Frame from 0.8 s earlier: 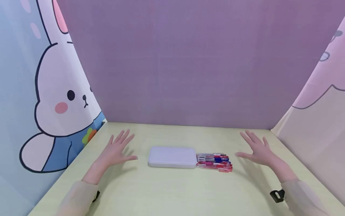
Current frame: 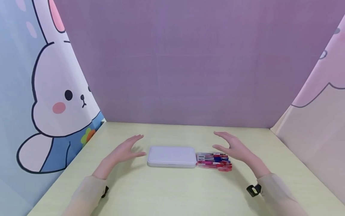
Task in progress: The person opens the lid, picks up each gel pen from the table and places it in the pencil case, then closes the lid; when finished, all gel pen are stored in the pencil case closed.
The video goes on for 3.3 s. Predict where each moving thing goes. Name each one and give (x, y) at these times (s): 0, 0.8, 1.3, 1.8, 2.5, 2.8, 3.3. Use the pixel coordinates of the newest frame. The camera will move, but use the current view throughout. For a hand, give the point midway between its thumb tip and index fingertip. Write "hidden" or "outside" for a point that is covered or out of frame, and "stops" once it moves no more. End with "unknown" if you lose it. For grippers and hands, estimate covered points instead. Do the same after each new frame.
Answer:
pale lavender plastic pencil case: (172, 156) (172, 156) (174, 152) (176, 150) (176, 147) stops
left hand: (143, 145) (151, 147) (155, 149) (156, 150) (159, 148) (159, 146) (159, 143)
right hand: (213, 140) (190, 147) (181, 150) (179, 153) (180, 149) (180, 146) (178, 145)

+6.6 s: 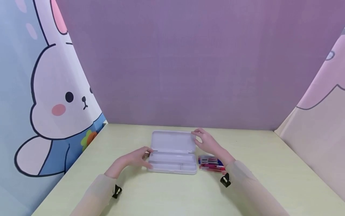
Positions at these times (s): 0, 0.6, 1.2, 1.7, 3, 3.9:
right hand: (191, 136) (192, 138) (191, 139) (195, 139) (221, 150) (223, 155)

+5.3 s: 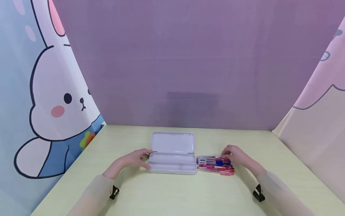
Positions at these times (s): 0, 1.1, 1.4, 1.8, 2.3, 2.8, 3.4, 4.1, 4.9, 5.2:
clear and white gel pen: (213, 157) (209, 150) (203, 151) (195, 149) (182, 150) (176, 151) (174, 154) stops
right hand: (221, 156) (218, 152) (212, 151) (204, 150) (193, 150) (186, 151) (182, 153) (182, 156) (184, 153) (186, 152)

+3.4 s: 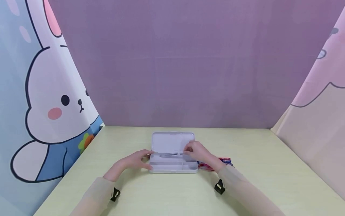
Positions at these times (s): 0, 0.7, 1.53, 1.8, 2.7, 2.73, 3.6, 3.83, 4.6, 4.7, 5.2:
right hand: (183, 153) (183, 156) (185, 153) (186, 151) (200, 148) (201, 149) (220, 151) (222, 153) (223, 155) stops

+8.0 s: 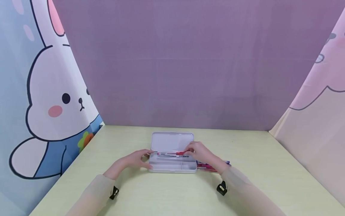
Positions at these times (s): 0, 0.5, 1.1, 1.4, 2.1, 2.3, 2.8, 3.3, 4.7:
right hand: (183, 154) (183, 156) (183, 157) (184, 157) (184, 156) (185, 156) (191, 152) (202, 153) (223, 163)

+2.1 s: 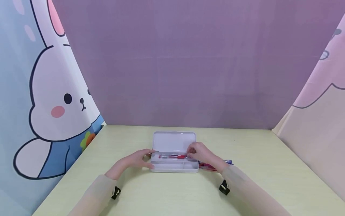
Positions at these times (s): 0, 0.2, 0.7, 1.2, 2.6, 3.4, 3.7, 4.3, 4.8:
blue gel pen: (215, 161) (215, 161) (215, 161) (215, 161) (215, 162) (216, 160) (216, 159) (214, 157) (204, 154)
right hand: (186, 155) (187, 155) (193, 152) (204, 153) (225, 163) (225, 162) (226, 161) (226, 158) (216, 155)

